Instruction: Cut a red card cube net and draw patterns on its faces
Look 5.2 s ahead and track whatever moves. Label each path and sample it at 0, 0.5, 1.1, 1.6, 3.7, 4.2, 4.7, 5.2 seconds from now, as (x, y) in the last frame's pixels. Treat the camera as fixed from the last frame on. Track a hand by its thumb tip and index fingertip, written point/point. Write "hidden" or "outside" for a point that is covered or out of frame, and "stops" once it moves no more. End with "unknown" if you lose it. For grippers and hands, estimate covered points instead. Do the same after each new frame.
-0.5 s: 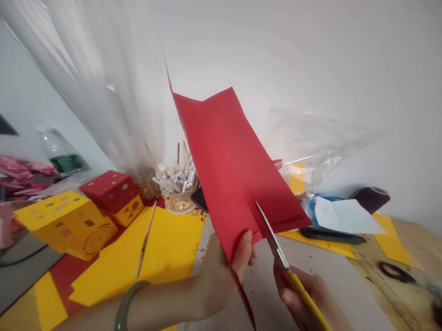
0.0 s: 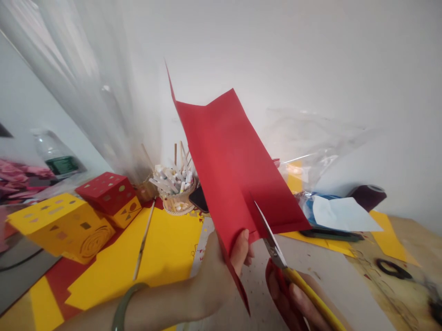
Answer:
creased red card sheet: (228, 173) (242, 168) (240, 190) (238, 191) (237, 188) (238, 184) (243, 187) (231, 170)
yellow and red handled scissors: (286, 265) (289, 266) (291, 266) (291, 269) (294, 269) (298, 267) (302, 266) (299, 264)
left hand: (245, 227)/(246, 256) (263, 238)/(259, 257) (259, 243)/(262, 289) (262, 247)/(259, 296) (262, 248)/(259, 296) (263, 246)/(261, 296) (224, 240)/(248, 295) (244, 229)/(244, 265)

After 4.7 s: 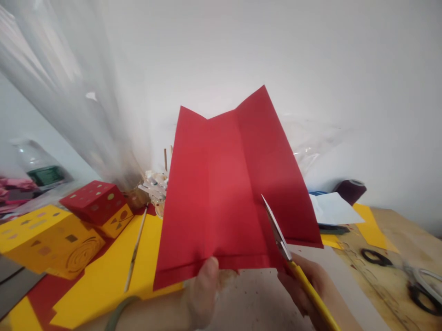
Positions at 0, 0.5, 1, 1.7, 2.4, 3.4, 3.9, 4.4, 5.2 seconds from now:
creased red card sheet: (231, 188) (220, 173) (203, 160) (214, 167) (214, 163) (215, 161) (214, 160) (202, 156) (214, 169)
yellow and red handled scissors: (290, 261) (287, 259) (279, 266) (280, 268) (281, 266) stops
left hand: (214, 241)/(240, 295) (234, 229)/(235, 265) (225, 218)/(226, 257) (232, 226)/(231, 265) (233, 229)/(231, 266) (234, 228)/(233, 266) (232, 227)/(234, 267) (229, 220)/(233, 257) (234, 230)/(237, 268)
right hand: (271, 274)/(295, 287) (279, 275)/(267, 272) (272, 284)/(255, 276) (278, 284)/(260, 280) (276, 282)/(260, 278) (271, 280)/(276, 289) (269, 279)/(279, 291) (277, 278)/(265, 280) (276, 275)/(281, 297)

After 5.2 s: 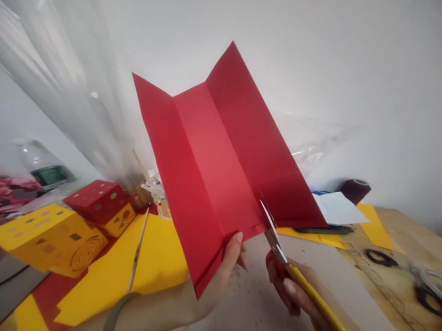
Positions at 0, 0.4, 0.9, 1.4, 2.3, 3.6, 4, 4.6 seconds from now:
creased red card sheet: (217, 168) (217, 168) (225, 151) (210, 134) (216, 164) (263, 203) (287, 190) (222, 139)
yellow and red handled scissors: (287, 263) (287, 263) (281, 269) (274, 271) (307, 258) (382, 288) hidden hidden
left hand: (238, 229)/(240, 267) (236, 229)/(240, 267) (214, 211)/(233, 251) (209, 205)/(211, 212) (232, 228)/(232, 228) (271, 264)/(287, 290) (251, 249)/(261, 258) (221, 213)/(220, 212)
right hand: (280, 275)/(285, 297) (274, 278)/(297, 309) (276, 289)/(275, 293) (260, 284)/(274, 292) (291, 262)/(277, 258) (295, 271)/(296, 268) unknown

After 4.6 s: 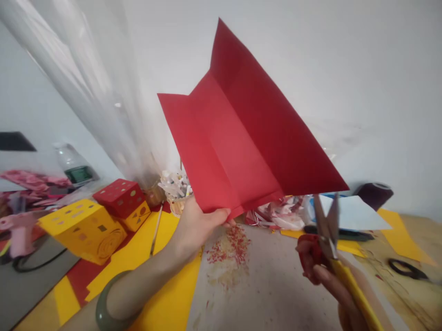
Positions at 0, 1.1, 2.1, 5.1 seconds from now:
creased red card sheet: (233, 143) (256, 160) (256, 156) (252, 164)
left hand: (232, 211)/(231, 210) (251, 228)/(251, 226) (251, 231)/(250, 227) (241, 210)/(242, 205)

